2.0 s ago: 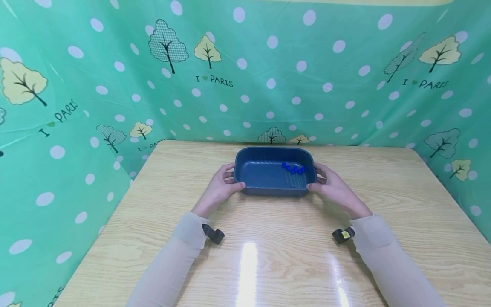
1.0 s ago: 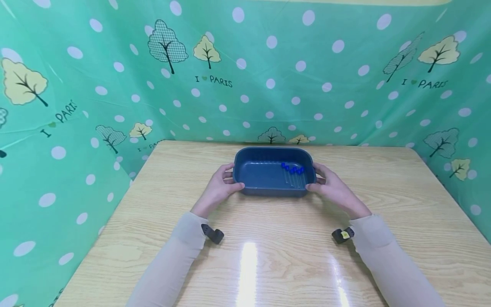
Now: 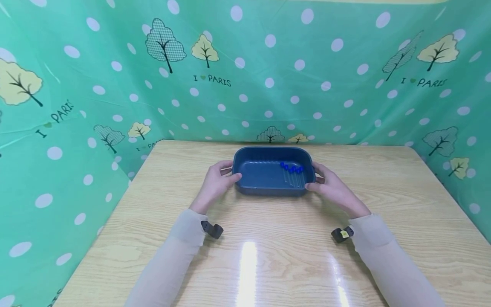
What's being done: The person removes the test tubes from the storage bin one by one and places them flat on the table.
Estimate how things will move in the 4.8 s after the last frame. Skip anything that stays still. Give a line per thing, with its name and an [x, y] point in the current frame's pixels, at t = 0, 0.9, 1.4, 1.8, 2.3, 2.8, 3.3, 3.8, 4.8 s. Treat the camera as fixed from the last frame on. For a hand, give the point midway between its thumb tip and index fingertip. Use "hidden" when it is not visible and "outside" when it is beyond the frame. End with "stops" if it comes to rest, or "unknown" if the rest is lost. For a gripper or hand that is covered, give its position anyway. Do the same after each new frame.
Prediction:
left hand: [233, 168] [253, 160] [265, 162] [272, 162] [278, 164] [281, 163] [282, 165] [283, 165] [281, 170]

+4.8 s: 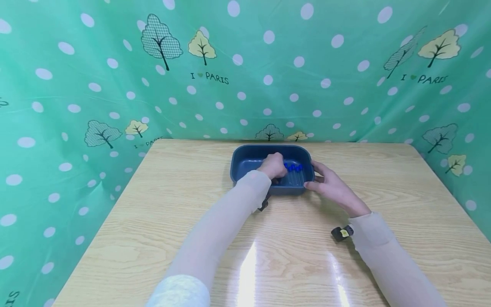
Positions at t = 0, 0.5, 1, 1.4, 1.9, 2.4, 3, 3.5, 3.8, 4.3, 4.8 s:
clear test tube with blue cap: [284, 168] [284, 168] [284, 168] [284, 167] [283, 167] [280, 166] [278, 165] [275, 164] [272, 163] [267, 162] [264, 162]
left hand: [280, 169] [280, 167] [280, 168] [280, 166] [281, 166] [280, 164] [279, 162] [277, 161] [274, 160] [269, 160] [266, 160]

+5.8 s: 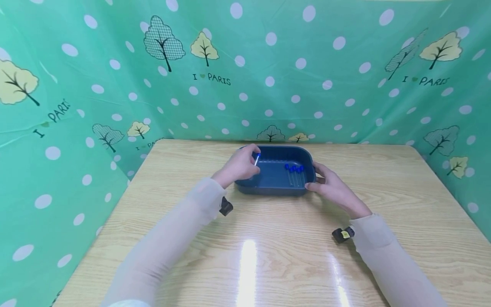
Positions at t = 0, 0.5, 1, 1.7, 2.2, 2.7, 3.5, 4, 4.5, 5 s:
clear test tube with blue cap: [255, 163] [249, 163] [241, 163] [231, 163] [227, 164] [225, 168] [224, 173] stops
left hand: [256, 160] [249, 161] [241, 159] [230, 159] [227, 160] [223, 164] [220, 169] stops

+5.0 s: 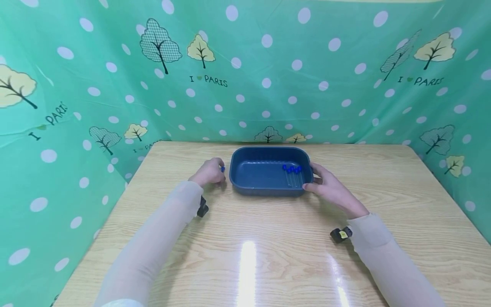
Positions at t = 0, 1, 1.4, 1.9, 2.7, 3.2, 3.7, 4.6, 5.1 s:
left hand: [219, 173] [220, 172] [220, 173] [219, 171] [221, 170] [223, 165] [228, 162] [245, 163] [255, 165]

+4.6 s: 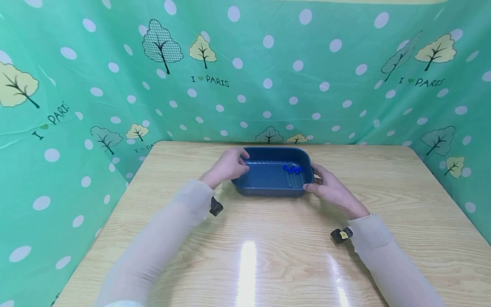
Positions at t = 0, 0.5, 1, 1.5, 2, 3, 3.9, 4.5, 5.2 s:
left hand: [246, 163] [256, 165] [265, 167] [273, 169] [278, 170] [283, 169] [287, 169] [286, 170] [282, 169]

